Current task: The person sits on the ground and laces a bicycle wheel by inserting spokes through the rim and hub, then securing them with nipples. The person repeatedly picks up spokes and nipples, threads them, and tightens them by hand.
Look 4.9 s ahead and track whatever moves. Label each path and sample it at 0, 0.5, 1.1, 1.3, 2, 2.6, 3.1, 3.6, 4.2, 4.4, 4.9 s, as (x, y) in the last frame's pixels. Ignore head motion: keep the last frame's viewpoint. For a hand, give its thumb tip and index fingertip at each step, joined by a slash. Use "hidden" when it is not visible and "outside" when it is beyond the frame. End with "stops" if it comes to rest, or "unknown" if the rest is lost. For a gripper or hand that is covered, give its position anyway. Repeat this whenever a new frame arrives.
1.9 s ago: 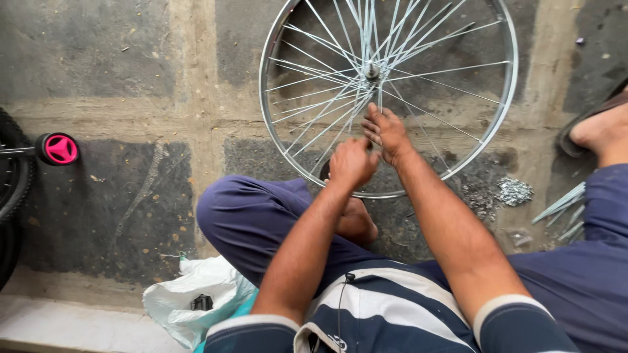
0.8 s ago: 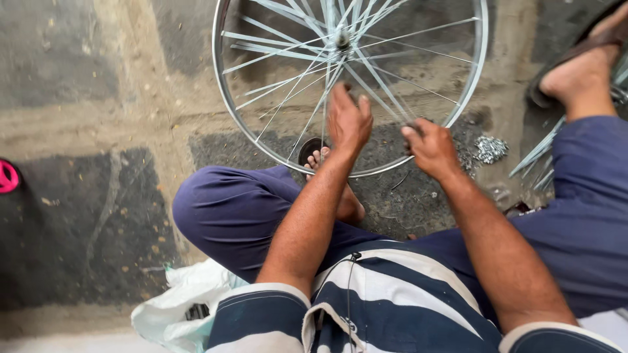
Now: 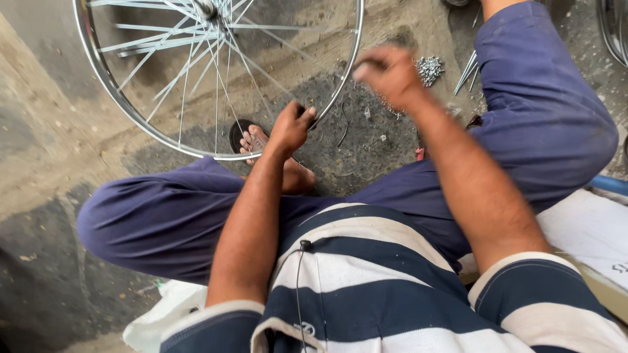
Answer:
silver spoked bicycle wheel: (216, 14) (189, 28) (186, 27) (184, 27) (180, 22) (190, 27) (209, 39) (194, 45) (191, 30) (184, 21) (201, 43)
left hand: (313, 109)/(305, 116) (319, 88)/(316, 94) (317, 85)/(315, 91) (316, 86)/(314, 91) (317, 83)/(316, 89) (306, 85)/(277, 76) (329, 92)/(332, 82) (320, 97)/(320, 88) (303, 99)/(281, 81) (291, 99)/(264, 89) (316, 92)/(316, 106)
right hand: (361, 75)/(361, 65) (398, 84)/(394, 77) (396, 84)/(399, 80) (398, 79)/(398, 74) (421, 51)/(418, 45) (401, 65)/(407, 64) (337, 80)/(337, 82) (325, 96)/(325, 90) (327, 94)/(324, 85) (339, 101)/(339, 92) (333, 114)/(343, 105)

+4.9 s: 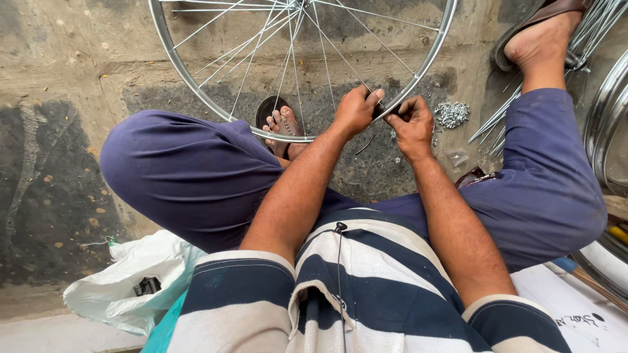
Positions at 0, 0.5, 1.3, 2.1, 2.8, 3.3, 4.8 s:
silver spoked bicycle wheel: (300, 4) outside outside outside outside outside outside
left hand: (380, 92)/(371, 105) (382, 93)/(373, 104) (389, 100)/(380, 104) (396, 97)/(386, 99) (396, 96)/(385, 99) (393, 96)/(382, 100) (377, 100)/(373, 94)
right hand: (387, 117)/(401, 112) (388, 113)/(397, 106) (452, 107)/(458, 103) (440, 130)/(438, 124) (436, 120)/(436, 114) (445, 115)/(441, 110) (439, 107)/(443, 99)

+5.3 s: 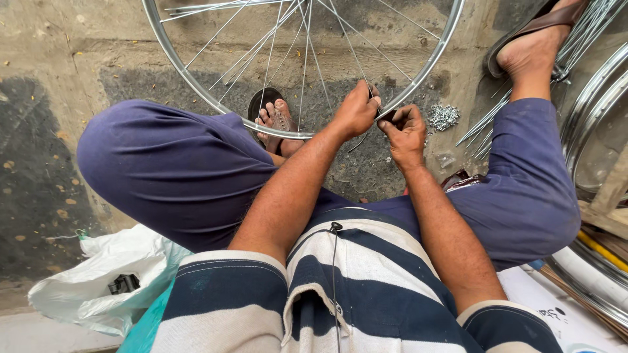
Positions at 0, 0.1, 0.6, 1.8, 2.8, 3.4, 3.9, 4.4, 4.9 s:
silver spoked bicycle wheel: (303, 3) (303, 6) (304, 8) outside outside outside outside (301, 75) (297, 81)
left hand: (377, 98)/(372, 93) (376, 99)/(372, 94) (375, 97)/(372, 93) (380, 95)/(373, 94) (387, 90)/(379, 99) (383, 98)/(378, 91) (382, 104)/(368, 89) (377, 99)/(365, 86) (373, 104)/(361, 102)
right hand: (381, 122)/(395, 117) (380, 120)/(395, 117) (380, 117)/(391, 117) (381, 122)/(386, 116) (385, 122)/(390, 120) (386, 119)/(389, 118) (386, 118)/(390, 117) (397, 111)/(400, 105) (401, 111)/(407, 105)

